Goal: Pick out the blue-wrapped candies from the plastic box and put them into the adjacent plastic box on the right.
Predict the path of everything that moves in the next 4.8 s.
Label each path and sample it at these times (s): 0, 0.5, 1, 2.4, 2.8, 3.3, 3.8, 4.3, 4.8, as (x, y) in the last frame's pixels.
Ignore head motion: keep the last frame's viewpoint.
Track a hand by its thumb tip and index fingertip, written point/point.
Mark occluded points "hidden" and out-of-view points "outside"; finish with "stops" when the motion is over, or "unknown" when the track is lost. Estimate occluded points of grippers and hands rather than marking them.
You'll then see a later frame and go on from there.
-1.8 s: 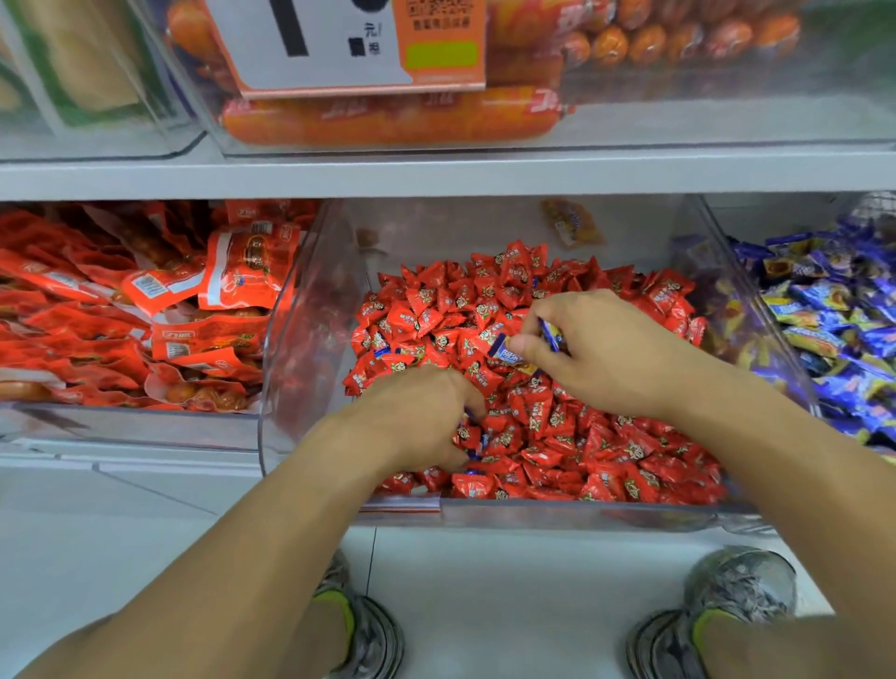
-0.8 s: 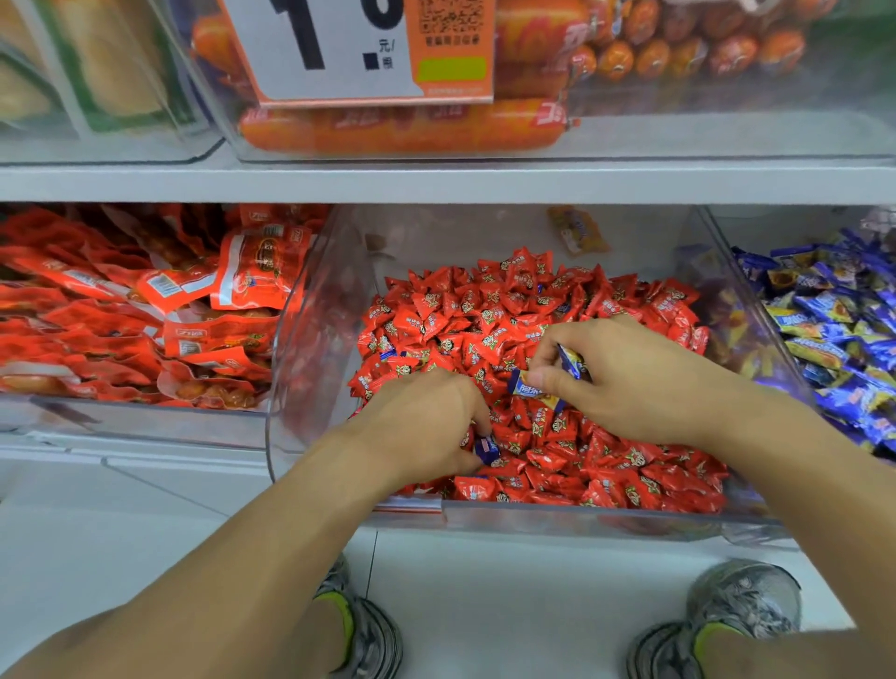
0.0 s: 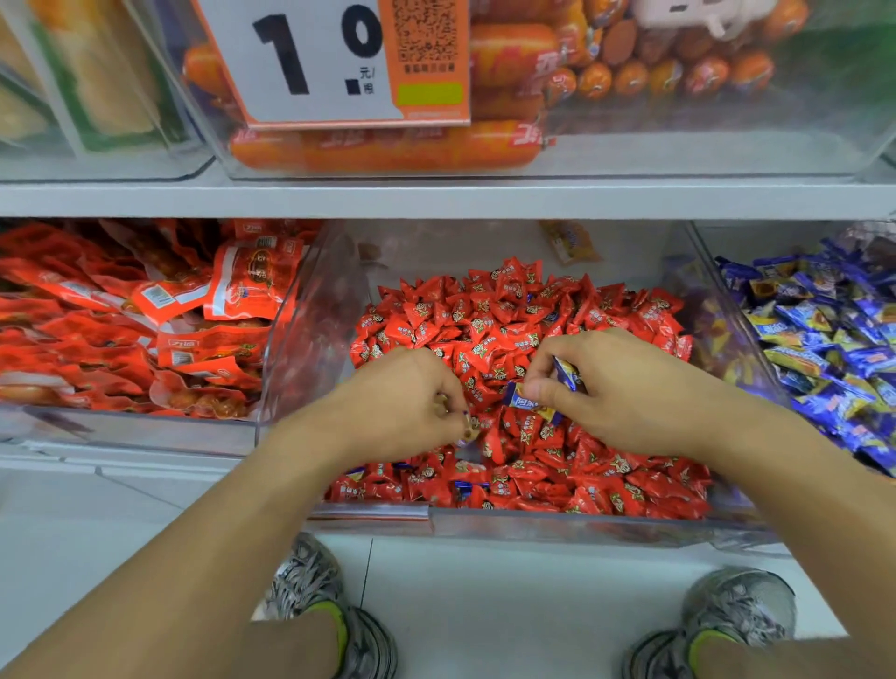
bunch of blue-wrapped candies: (542, 391) (547, 373) outside hidden hidden hidden hidden hidden hidden
bunch of blue-wrapped candies: (456, 417) (484, 363) (747, 320) hidden hidden hidden hidden hidden hidden
bunch of blue-wrapped candies: hidden hidden hidden (471, 495) (473, 495) (483, 454) (447, 420) (522, 470) (476, 434)
left hand: (460, 417)/(459, 425) (502, 326)/(520, 337) (838, 277)/(790, 327) (486, 449)/(466, 442) (474, 498)/(469, 472) (494, 419)/(493, 440) (470, 437)/(478, 441) (556, 508)/(545, 465) (509, 465)/(496, 452)
right hand: (523, 382)/(536, 395) (518, 335)/(522, 339) (874, 304)/outside (491, 493)/(483, 458) (525, 445)/(502, 428) (524, 511)/(498, 464) (514, 428)/(494, 395) (607, 514)/(550, 477) (526, 485)/(537, 456)

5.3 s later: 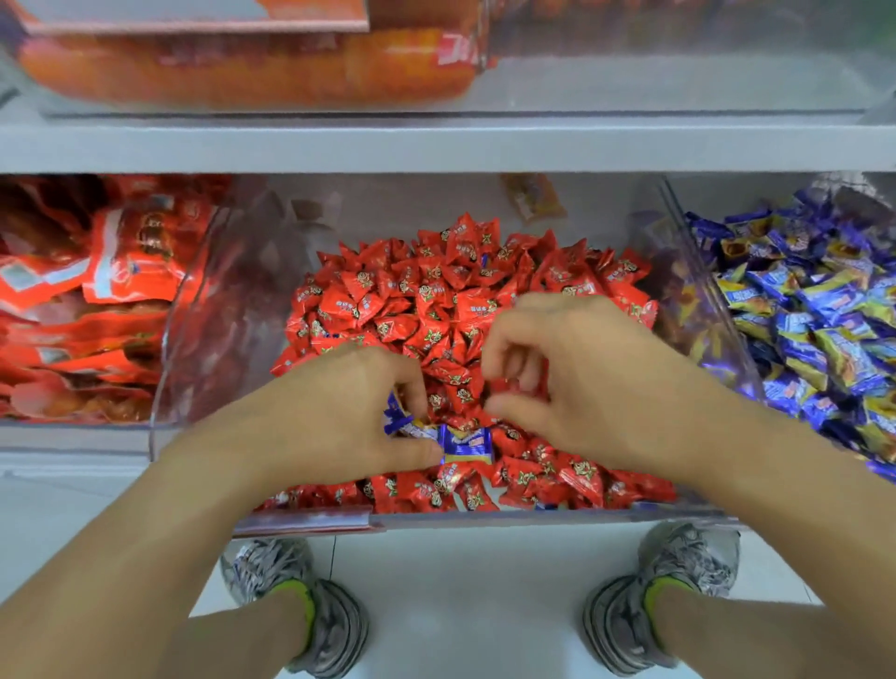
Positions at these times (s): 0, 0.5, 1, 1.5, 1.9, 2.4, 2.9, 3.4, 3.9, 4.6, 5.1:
bunch of blue-wrapped candies: (410, 421) (384, 371) (340, 377) (344, 402) (353, 409) (352, 411) (340, 367) (330, 341) hidden hidden hidden
bunch of blue-wrapped candies: hidden hidden hidden (373, 359) (329, 288) (362, 291) (393, 293) (387, 273) (506, 330) (512, 354) (495, 364)
blue-wrapped candy: hidden hidden hidden hidden hidden hidden hidden hidden hidden (389, 333) (454, 367)
left hand: (450, 453)/(422, 416) (400, 379)/(364, 404) (323, 386)/(331, 406) (341, 402)/(326, 417) (350, 408)/(328, 429) (348, 409)/(328, 424) (330, 375)/(330, 387) (319, 340)/(317, 367) (345, 308)/(385, 316) (369, 377)/(370, 324) (475, 365)/(454, 364)
right hand: (485, 412)/(487, 378) (455, 382)/(441, 365) (334, 288)/(305, 308) (383, 371)/(372, 348) (314, 275)/(341, 278) (350, 347)/(315, 333) (360, 318)/(356, 315) (383, 291)/(369, 274) (472, 333)/(472, 322) (466, 370)/(459, 360) (465, 395)/(441, 325)

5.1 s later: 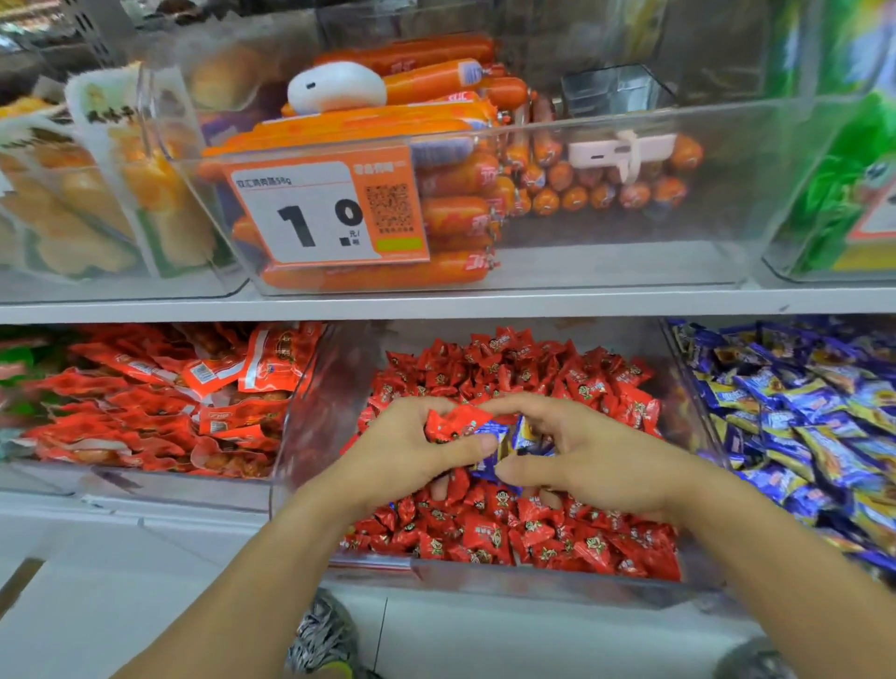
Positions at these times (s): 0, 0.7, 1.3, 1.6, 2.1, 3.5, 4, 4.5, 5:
bunch of blue-wrapped candies: (512, 442) (535, 426) (542, 439) (540, 438) (548, 426) hidden hidden hidden hidden
blue-wrapped candy: (484, 445) (470, 450) (436, 455) (431, 454) (490, 478) hidden hidden hidden hidden
left hand: (499, 443)/(484, 443) (462, 459)/(448, 408) (416, 423)/(433, 417) (442, 467)/(447, 444) (522, 406)/(527, 443) (467, 482)/(454, 421) (432, 481)/(432, 460) (438, 477)/(402, 426) (471, 522)/(492, 456)
right hand: (489, 465)/(473, 412) (507, 425)/(527, 429) (510, 411)/(518, 430) (501, 418)/(511, 433) (513, 405)/(505, 400) (685, 357)/(694, 351) (417, 408)/(401, 381) (423, 465)/(407, 444) (488, 553)/(465, 474)

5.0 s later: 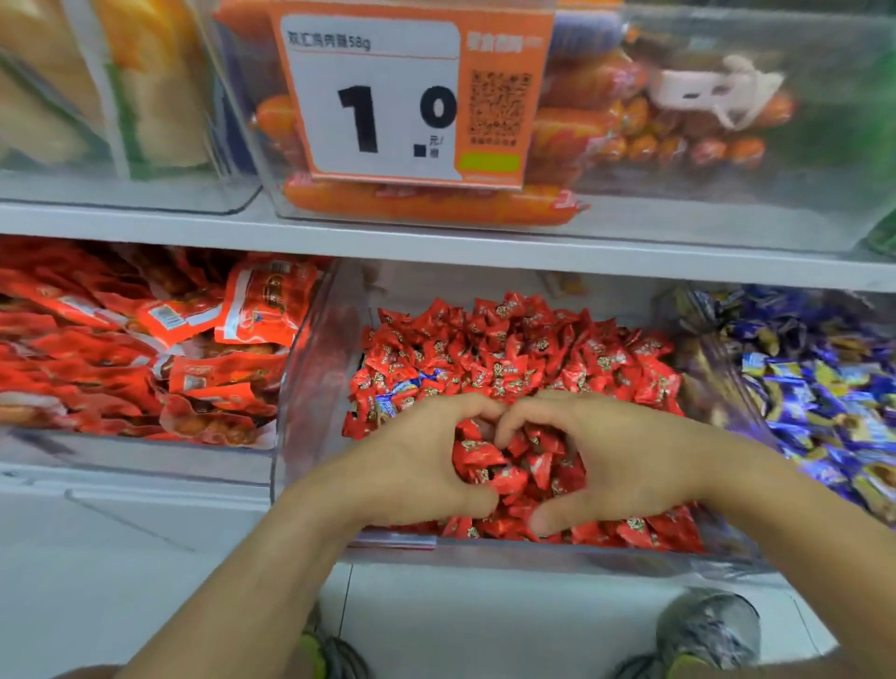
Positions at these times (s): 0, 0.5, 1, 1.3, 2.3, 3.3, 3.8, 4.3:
bunch of blue-wrapped candies: hidden (523, 462) (516, 468) (511, 428) (498, 461) (479, 442) (485, 431) (494, 430)
bunch of blue-wrapped candies: hidden hidden hidden (439, 444) hidden (384, 449) (394, 457) (403, 465)
left hand: (502, 496)/(524, 427) (491, 442)/(502, 418) (453, 485)/(454, 467) (443, 434)/(434, 441) (350, 515)/(378, 487) (377, 467)/(400, 447) unknown
right hand: (525, 529)/(493, 445) (560, 432)/(553, 415) (502, 470)/(511, 448) (519, 429)/(498, 416) (478, 480)/(466, 465) (461, 453)/(457, 451) (459, 440)/(454, 434) (468, 442)/(466, 437)

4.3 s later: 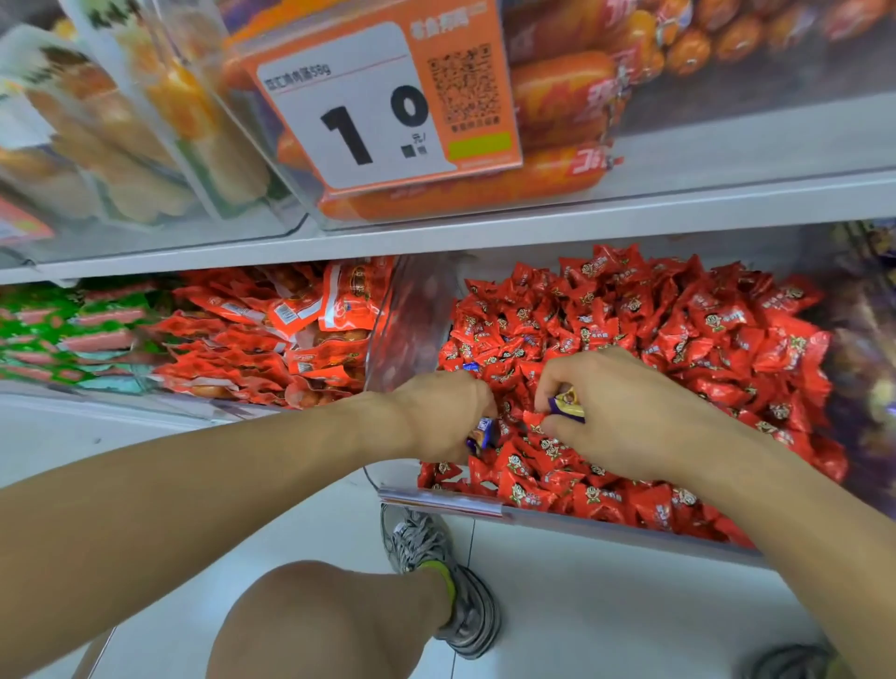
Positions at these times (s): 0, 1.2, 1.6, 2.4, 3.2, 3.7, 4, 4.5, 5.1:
bunch of blue-wrapped candies: (567, 405) (815, 363) outside hidden hidden hidden hidden hidden hidden
bunch of blue-wrapped candies: (483, 434) (657, 353) outside hidden hidden hidden hidden hidden hidden
handful of mostly red-wrapped candies: hidden hidden hidden (480, 355) (477, 332) (457, 338) (465, 327) (607, 396) (600, 398)
bunch of blue-wrapped candies: hidden hidden hidden hidden hidden hidden hidden (619, 327) (725, 342)
left hand: (474, 447)/(467, 430) (653, 339)/(673, 348) outside (530, 435)/(488, 396) (529, 389)/(448, 332) (539, 386)/(477, 350) (544, 373)/(472, 331) (621, 428)/(620, 333) (599, 405)/(594, 371)
right hand: (539, 416)/(536, 412) (748, 334)/(754, 335) outside (543, 382)/(528, 361) (521, 404)/(470, 306) (500, 376)/(455, 316) (516, 379)/(460, 325) (644, 479)/(615, 355) (684, 340)/(661, 324)

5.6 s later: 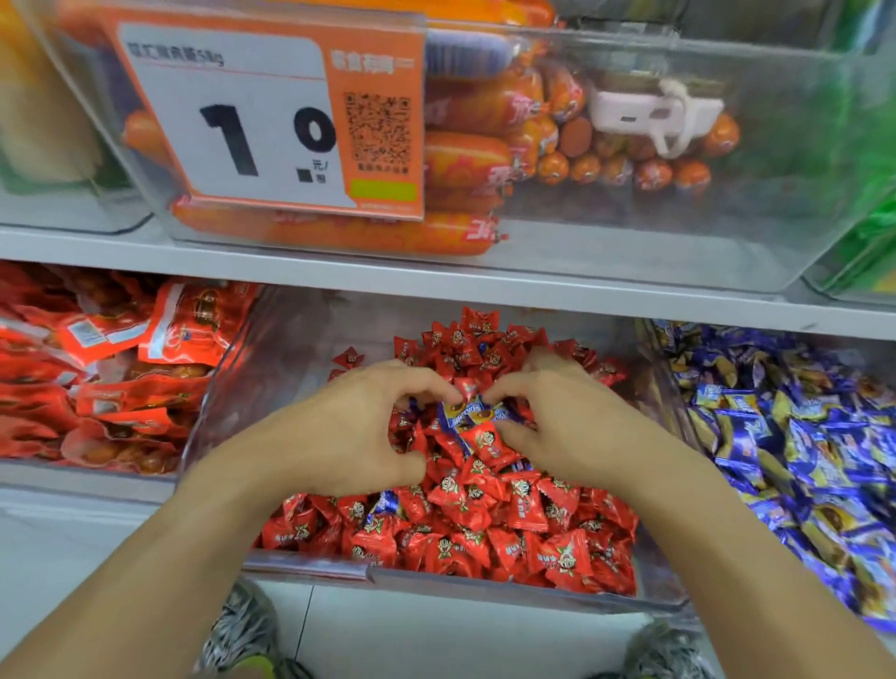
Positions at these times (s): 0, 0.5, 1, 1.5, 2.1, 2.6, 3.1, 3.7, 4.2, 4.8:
bunch of blue-wrapped candies: (557, 386) (545, 367) (548, 411) (557, 430) (569, 384) (497, 395) (560, 347) (621, 401) (845, 414) hidden
bunch of blue-wrapped candies: (384, 505) (384, 505) (373, 500) (397, 398) (444, 422) (403, 375) (440, 374) (531, 381) (881, 437) hidden
left hand: (437, 459)/(469, 394) (401, 495)/(391, 443) (410, 507)/(403, 433) (413, 415)/(424, 382) (478, 443)/(464, 414) (412, 374)/(397, 370) (445, 370)/(438, 363) (570, 353)/(560, 374) outside/(858, 384) (533, 460)/(511, 408)
right hand: (488, 418)/(475, 396) (518, 375)/(507, 355) (515, 428)/(503, 422) (503, 468)/(521, 437) (537, 407)/(541, 384) (481, 415)/(481, 389) (517, 364)/(533, 394) (562, 402)/(556, 374) (798, 460)/(823, 384) (734, 377)/(716, 349)

